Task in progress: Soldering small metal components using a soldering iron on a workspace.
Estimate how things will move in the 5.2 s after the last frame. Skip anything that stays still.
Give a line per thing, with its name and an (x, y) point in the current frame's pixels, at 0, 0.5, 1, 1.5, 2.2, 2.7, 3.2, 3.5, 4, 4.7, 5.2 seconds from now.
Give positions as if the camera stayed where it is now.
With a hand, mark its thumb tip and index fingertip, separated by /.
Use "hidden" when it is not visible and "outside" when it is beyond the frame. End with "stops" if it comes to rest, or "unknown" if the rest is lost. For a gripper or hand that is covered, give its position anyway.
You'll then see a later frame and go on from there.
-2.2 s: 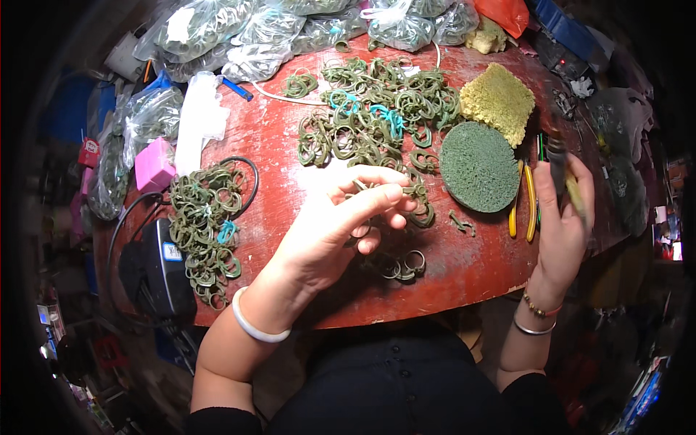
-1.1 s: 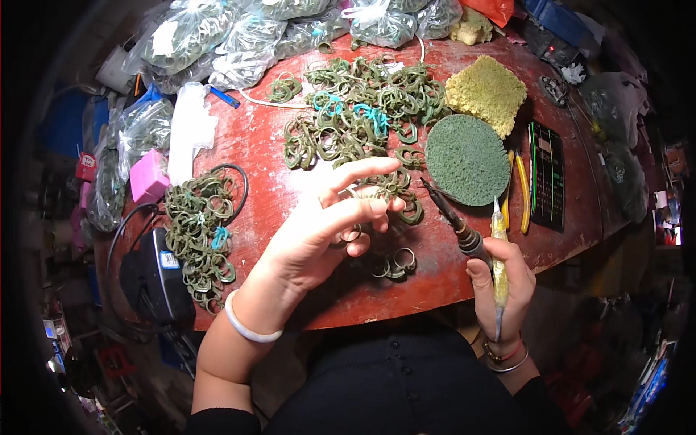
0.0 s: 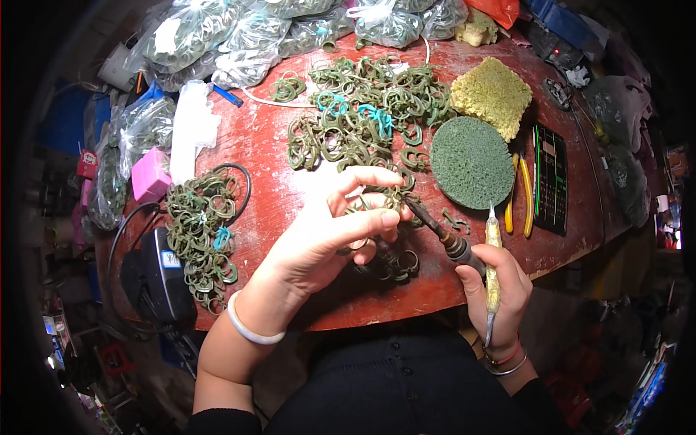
soldering iron: (455, 246) (463, 244) (456, 246) (507, 216) (465, 251) (454, 250) (453, 250) (453, 249) (487, 205) (459, 238) (452, 239)
yellow-handled pointed tool: (493, 272) (497, 270) (493, 269) (533, 251) (499, 273) (491, 274) (490, 273) (490, 272) (514, 243) (494, 264) (489, 266)
bunch of green rings: (381, 203) (381, 203) (381, 204) (384, 202) (380, 201) (381, 201) (378, 199) (378, 200) (373, 218) (370, 200) (370, 199)
left hand: (394, 217)/(396, 181) (396, 217)/(394, 180) (395, 217)/(395, 181) (394, 218)/(397, 180) (384, 204)/(395, 177) (383, 205)/(395, 177) (381, 202)/(392, 176) (383, 202)/(393, 179) (377, 197)/(407, 180) (388, 194)/(392, 178) (387, 197)/(389, 179)
right hand: (459, 266)/(477, 252) (461, 267)/(482, 252) (457, 267)/(478, 251) (506, 232)/(524, 223) (464, 270)/(485, 255) (456, 268)/(475, 255) (456, 269)/(475, 256) (455, 269)/(475, 253) (480, 233)/(495, 220) (461, 259)/(478, 245) (457, 259)/(473, 248)

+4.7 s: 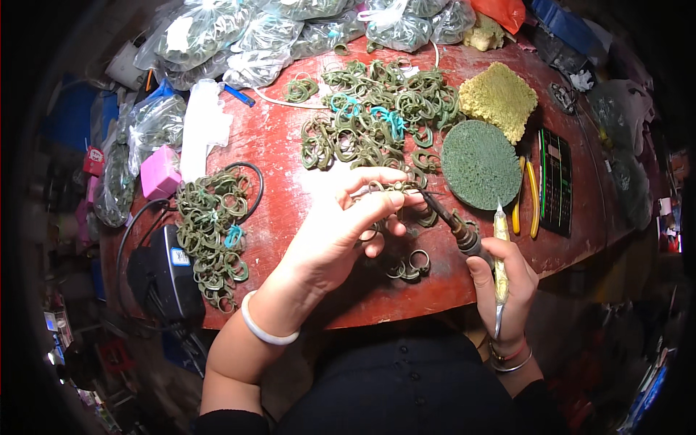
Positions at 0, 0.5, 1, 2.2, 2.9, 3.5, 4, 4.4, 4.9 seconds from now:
soldering iron: (467, 238) (460, 240) (449, 169) (451, 176) (524, 239) (525, 220) (539, 216) (546, 213) (494, 241)
yellow-handled pointed tool: (500, 263) (496, 266) (485, 222) (486, 227) (500, 233) (498, 224) (507, 221) (513, 220) (514, 245)
bunch of green rings: (382, 200) (382, 200) (368, 209) (401, 226) (392, 214) (392, 211) (394, 208) (394, 205) (398, 209)
left hand: (400, 194)/(403, 180) (399, 197)/(400, 180) (361, 182)/(395, 172) (431, 241)/(431, 209) (417, 220)/(420, 199) (415, 218)/(418, 197) (413, 219)/(418, 200) (412, 215)/(414, 197) (414, 219)/(418, 201)
right hand: (468, 259)/(485, 245) (464, 259)/(480, 248) (445, 223)/(471, 190) (442, 233)/(463, 190) (466, 233)/(469, 209) (470, 226)/(469, 201) (475, 223)/(476, 205) (484, 225)/(484, 203) (464, 230)/(462, 211)

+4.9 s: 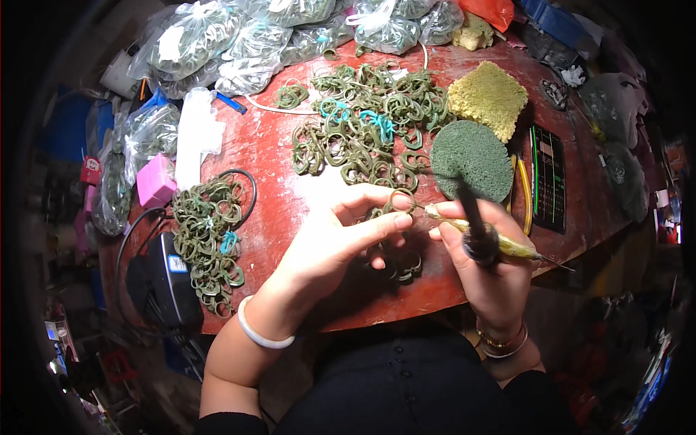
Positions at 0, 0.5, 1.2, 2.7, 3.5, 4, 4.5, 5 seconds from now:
soldering iron: (481, 239) (481, 226) (519, 189) (455, 248) (477, 204) (423, 197) (540, 170) (500, 200)
yellow-handled pointed tool: (501, 243) (509, 245) (546, 220) (488, 272) (510, 205) (477, 187) (552, 191) (531, 238)
bunch of green rings: (385, 211) (378, 217) (369, 225) (379, 212) (382, 213) (386, 220) (375, 204) (380, 210)
left hand: (401, 221)/(405, 203) (394, 212)/(399, 194) (379, 203)/(398, 170) (387, 219)/(404, 188) (381, 213)/(401, 190) (391, 217)/(406, 203) (381, 213)/(400, 178) (395, 222)/(403, 185)
right hand: (450, 229)/(447, 210) (476, 250)/(495, 224) (520, 207)/(538, 191) (454, 267)/(472, 249) (442, 214)/(442, 200) (427, 221)/(423, 211) (496, 183)/(497, 166) (501, 224)/(518, 205)

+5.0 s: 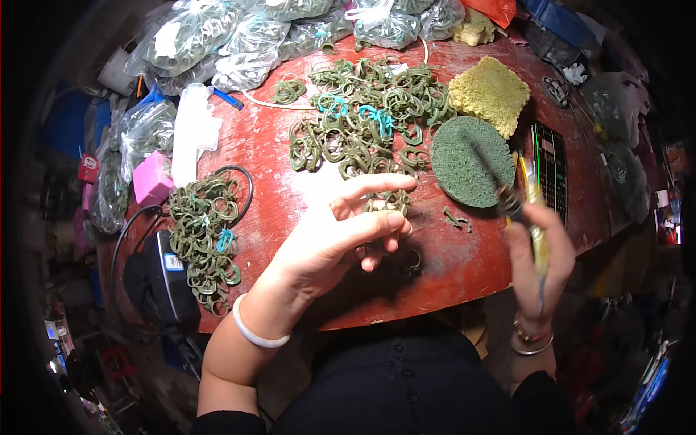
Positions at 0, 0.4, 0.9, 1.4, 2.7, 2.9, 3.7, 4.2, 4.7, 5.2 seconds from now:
soldering iron: (508, 200) (550, 228) (513, 209) (520, 205) (456, 192) (464, 188) (516, 218) (514, 168) (399, 135) (444, 146)
yellow-handled pointed tool: (538, 239) (522, 222) (491, 215) (495, 212) (493, 220) (502, 219) (494, 222) (532, 198) (445, 153) (484, 178)
bunch of green rings: (385, 207) (388, 212) (388, 216) (391, 216) (387, 227) (390, 221) (395, 217) (365, 229) (362, 238) (372, 239)
green ring piece: (414, 158) (414, 158) (414, 158) (414, 158) (414, 158) (414, 158) (414, 158) (414, 158) (416, 186) (417, 214)
left hand: (401, 220)/(409, 181) (410, 224)/(413, 186) (414, 229)/(415, 193) (413, 227)/(416, 195) (422, 250)/(423, 191) (421, 241)/(424, 194) (414, 231)/(425, 183) (389, 202)/(407, 176) (389, 200)/(392, 204) (396, 201)/(420, 196)
right hand: (508, 224)/(526, 206) (494, 240)/(494, 208) (471, 210)/(460, 194) (472, 208)/(463, 193) (442, 217)/(450, 182) (449, 217)/(457, 182) (470, 229)/(473, 200) (481, 184)/(482, 160) (441, 165)/(429, 138) (435, 199)/(435, 164)

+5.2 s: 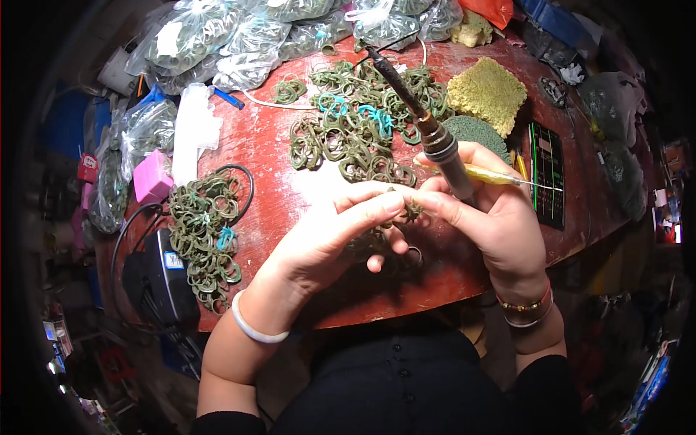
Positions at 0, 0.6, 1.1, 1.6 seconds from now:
soldering iron: (438, 144) (541, 197) (467, 246) (463, 248)
yellow-handled pointed tool: (478, 174) (520, 201) (498, 265) (495, 264)
green ring piece: (413, 210) (402, 200) (405, 209) (405, 208)
left hand: (393, 198)/(416, 193) (386, 195)/(402, 188) (393, 206)/(405, 201) (394, 205)/(405, 200)
right hand: (431, 195)/(430, 162) (492, 204)/(497, 179) (465, 264)/(480, 241) (462, 266)/(477, 243)

